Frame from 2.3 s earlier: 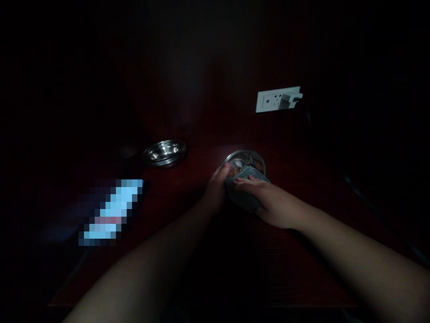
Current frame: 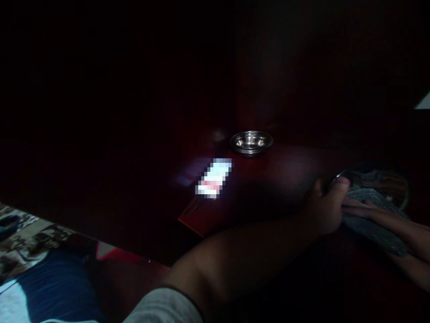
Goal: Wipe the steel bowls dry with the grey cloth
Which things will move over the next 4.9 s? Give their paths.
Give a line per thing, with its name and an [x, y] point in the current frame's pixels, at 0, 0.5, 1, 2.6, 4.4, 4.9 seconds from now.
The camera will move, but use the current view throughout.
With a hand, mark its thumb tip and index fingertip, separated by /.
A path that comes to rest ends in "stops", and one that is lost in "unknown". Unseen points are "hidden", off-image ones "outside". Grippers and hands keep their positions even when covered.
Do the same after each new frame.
steel bowl: [369, 196] [373, 200] hidden [377, 170] [371, 175] [375, 172]
grey cloth: [373, 215] [371, 221] [363, 208] [374, 191] [363, 191] [371, 194]
right hand: [373, 236]/[345, 213] [374, 240]/[342, 213] [368, 228]/[338, 200] [365, 216]/[347, 182] [352, 212]/[332, 182] [357, 216]/[337, 189]

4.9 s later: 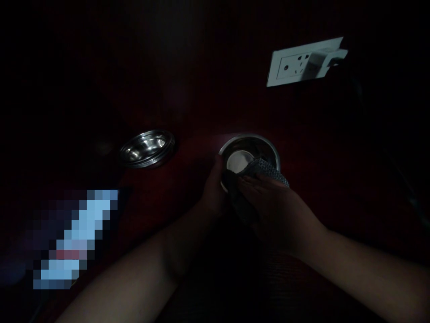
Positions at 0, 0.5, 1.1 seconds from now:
left hand: [219, 152]/[249, 162] [219, 156]/[241, 157] [227, 153]/[250, 162]

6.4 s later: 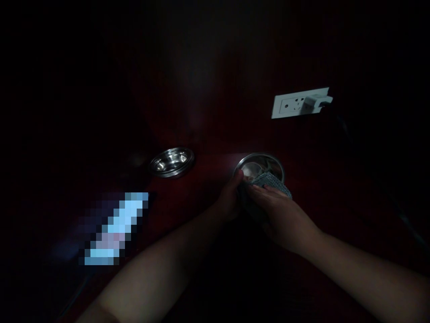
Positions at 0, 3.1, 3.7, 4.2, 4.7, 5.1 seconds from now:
steel bowl: [259, 176] [252, 189] stops
grey cloth: [263, 192] [255, 208] [256, 208] stops
left hand: [243, 170]/[258, 180] [232, 179]/[259, 185] [234, 183]/[254, 184] [234, 184]/[253, 189] [236, 189]/[247, 188] [236, 196]/[242, 186]
right hand: [264, 215]/[244, 190] [263, 229]/[236, 207] [261, 228]/[236, 208] [262, 227]/[239, 208] [259, 234]/[238, 214] [257, 239]/[239, 215]

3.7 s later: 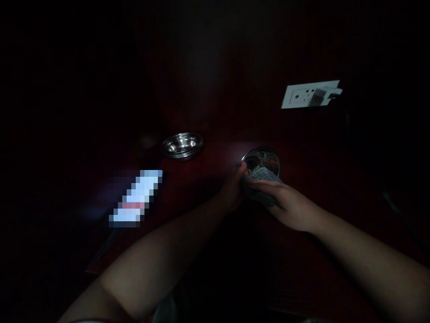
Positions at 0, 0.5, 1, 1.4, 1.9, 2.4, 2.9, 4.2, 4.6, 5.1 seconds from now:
steel bowl: [261, 167] [261, 167] [258, 169] [259, 167] [259, 167] [253, 164] [252, 168] [252, 163] stops
grey cloth: [262, 184] [263, 183] [262, 187] [264, 185] [260, 180] [250, 185] [251, 186] hidden hidden hidden
left hand: [245, 160]/[261, 164] [246, 160]/[261, 167] [247, 165]/[255, 166] [247, 170]/[250, 165] [245, 169]/[247, 167] [230, 163]/[247, 167] [230, 165]/[247, 167] [233, 165]/[241, 167] stops
right hand: [265, 201]/[244, 184] [266, 201]/[246, 184] [262, 206]/[246, 189] [262, 210]/[247, 189] [258, 204]/[245, 182] [255, 203]/[239, 180] [257, 202]/[238, 180] [254, 198]/[241, 183] [254, 199]/[240, 183] [252, 196]/[239, 180]

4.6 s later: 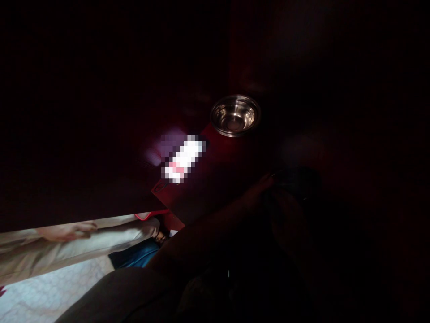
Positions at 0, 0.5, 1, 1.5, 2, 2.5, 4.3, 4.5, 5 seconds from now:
grey cloth: hidden hidden hidden [285, 192] [285, 197] [277, 202] [280, 205] [281, 199] [287, 202]
left hand: [274, 178]/[282, 178] [273, 178]/[282, 175] [271, 177]/[277, 173] [269, 170]/[287, 182] [268, 172]/[298, 190] [271, 175]/[284, 177] [277, 180]/[290, 180] [277, 176]/[292, 179] [279, 182]/[289, 178]
right hand: [272, 211]/[269, 191] [272, 208]/[270, 190] [266, 200]/[269, 188] [258, 205]/[261, 193] [273, 209]/[274, 184] [268, 215]/[265, 192] [276, 217]/[261, 199] [276, 214]/[265, 193] [278, 215]/[269, 191]

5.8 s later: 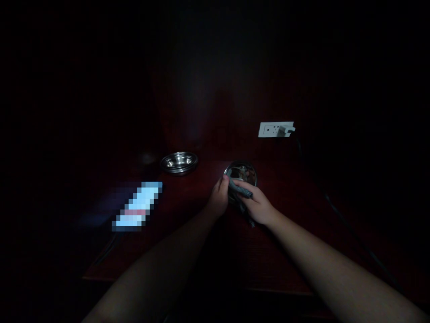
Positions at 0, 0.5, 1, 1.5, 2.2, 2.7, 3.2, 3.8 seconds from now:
left hand: [225, 175]/[235, 177] [229, 179]/[236, 177] [234, 179]/[232, 176] [230, 179]/[233, 177] [236, 183]/[236, 177] [226, 176]/[229, 178] stops
right hand: [237, 192]/[227, 181] [245, 198]/[229, 196] [246, 200]/[232, 191] [239, 201]/[225, 197] [241, 203]/[230, 195] [237, 208]/[222, 192] [233, 202]/[225, 179] [248, 202]/[229, 193]

